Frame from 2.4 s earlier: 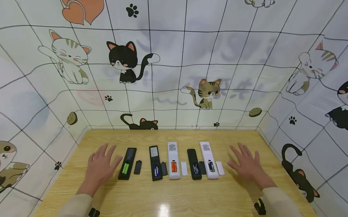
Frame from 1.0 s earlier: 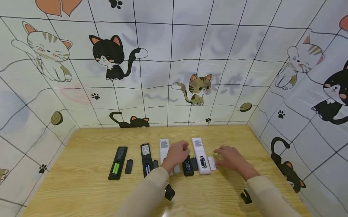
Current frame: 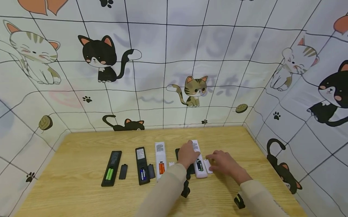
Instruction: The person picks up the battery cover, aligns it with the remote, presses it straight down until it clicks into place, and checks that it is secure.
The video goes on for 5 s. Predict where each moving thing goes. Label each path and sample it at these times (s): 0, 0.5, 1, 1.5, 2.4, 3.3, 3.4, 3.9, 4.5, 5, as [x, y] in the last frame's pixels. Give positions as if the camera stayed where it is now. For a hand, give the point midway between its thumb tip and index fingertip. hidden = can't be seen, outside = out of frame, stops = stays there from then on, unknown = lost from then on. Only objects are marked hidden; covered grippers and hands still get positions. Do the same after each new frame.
long white remote control: [198, 159] [199, 160] [200, 159] [202, 159] [190, 165] [176, 176] stops
white battery cover: [208, 166] [208, 166] [209, 166] [213, 167] [210, 172] [198, 178] [197, 178] [192, 180] [178, 184] [176, 186]
left hand: [198, 148] [199, 149] [199, 147] [200, 143] [190, 146] [176, 156] stops
right hand: [211, 164] [211, 165] [211, 164] [216, 163] [212, 167] [199, 173] [199, 173] [193, 175] [180, 180] [178, 182]

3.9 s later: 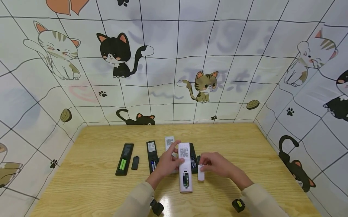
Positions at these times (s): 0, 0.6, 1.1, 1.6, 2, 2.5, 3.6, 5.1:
white battery cover: [201, 172] [188, 176] [186, 178] stops
right hand: [202, 168] [189, 172] [187, 173] [187, 175] [188, 177] [188, 177] [189, 166] [188, 172]

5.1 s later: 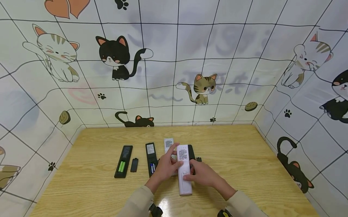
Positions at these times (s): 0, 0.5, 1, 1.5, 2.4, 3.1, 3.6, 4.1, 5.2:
long white remote control: [184, 170] [184, 170] [184, 170] [184, 170] [184, 170] [185, 168] [190, 165] [197, 163] [211, 158]
white battery cover: [185, 181] [185, 181] [185, 182] [185, 182] [185, 181] [186, 179] [191, 176] [198, 174] [213, 168]
left hand: [184, 152] [184, 152] [183, 153] [184, 153] [184, 152] [184, 150] [189, 147] [196, 146] [208, 142]
right hand: [188, 174] [188, 174] [187, 174] [186, 175] [188, 174] [189, 172] [192, 168] [199, 165] [225, 158]

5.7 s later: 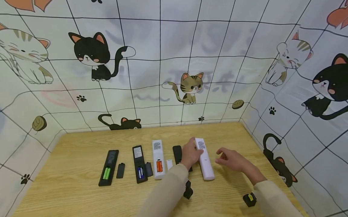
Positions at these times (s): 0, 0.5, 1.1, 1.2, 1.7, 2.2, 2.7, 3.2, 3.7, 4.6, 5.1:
left hand: [201, 143] [200, 147] [199, 146] [197, 145] [186, 145] [181, 147] [180, 147] [181, 148] [183, 149] [184, 144] [180, 144]
right hand: [218, 158] [218, 159] [214, 158] [212, 157] [198, 158] [193, 160] [191, 162] [191, 163] [190, 164] [193, 160] [193, 159]

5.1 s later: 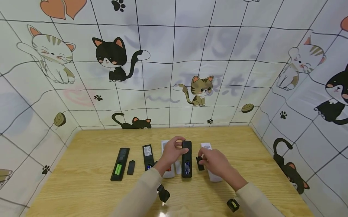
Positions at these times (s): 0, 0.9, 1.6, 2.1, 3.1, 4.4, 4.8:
rounded black remote control: [186, 159] [177, 169] stops
black battery cover: [200, 163] [187, 171] [182, 174] [178, 176] [177, 178] stops
left hand: [189, 145] [178, 153] stops
right hand: [201, 160] [188, 167] [184, 170] [180, 172] stops

